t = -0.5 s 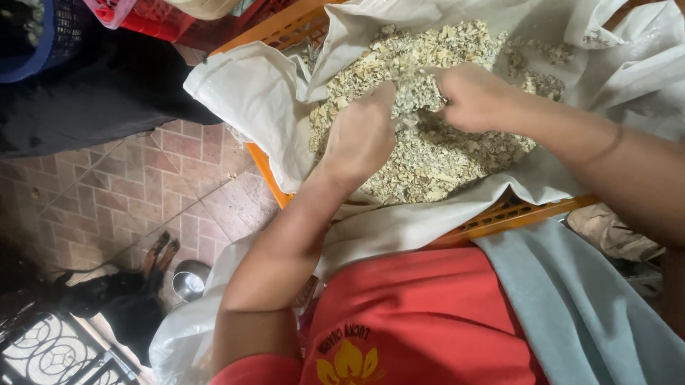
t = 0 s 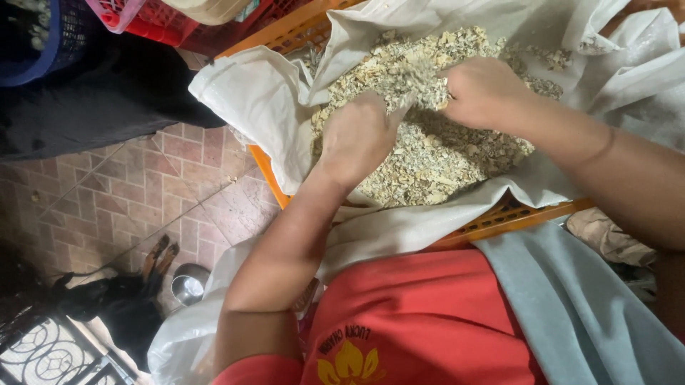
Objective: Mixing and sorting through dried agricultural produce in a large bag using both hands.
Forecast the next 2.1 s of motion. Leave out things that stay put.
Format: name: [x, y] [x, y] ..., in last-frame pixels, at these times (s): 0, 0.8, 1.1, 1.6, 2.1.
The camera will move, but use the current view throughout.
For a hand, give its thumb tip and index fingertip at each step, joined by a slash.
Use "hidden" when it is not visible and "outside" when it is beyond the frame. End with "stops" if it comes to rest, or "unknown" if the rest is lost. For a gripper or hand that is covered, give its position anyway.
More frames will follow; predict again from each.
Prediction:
left hand: [409, 110]/[380, 124] [373, 155]/[399, 105] [383, 133]/[395, 116] [374, 116]/[384, 111] [367, 117]/[377, 105]
right hand: [456, 105]/[463, 108] [465, 130]/[406, 94] [445, 109]/[415, 102] [463, 94]/[440, 88] [447, 79]/[438, 65]

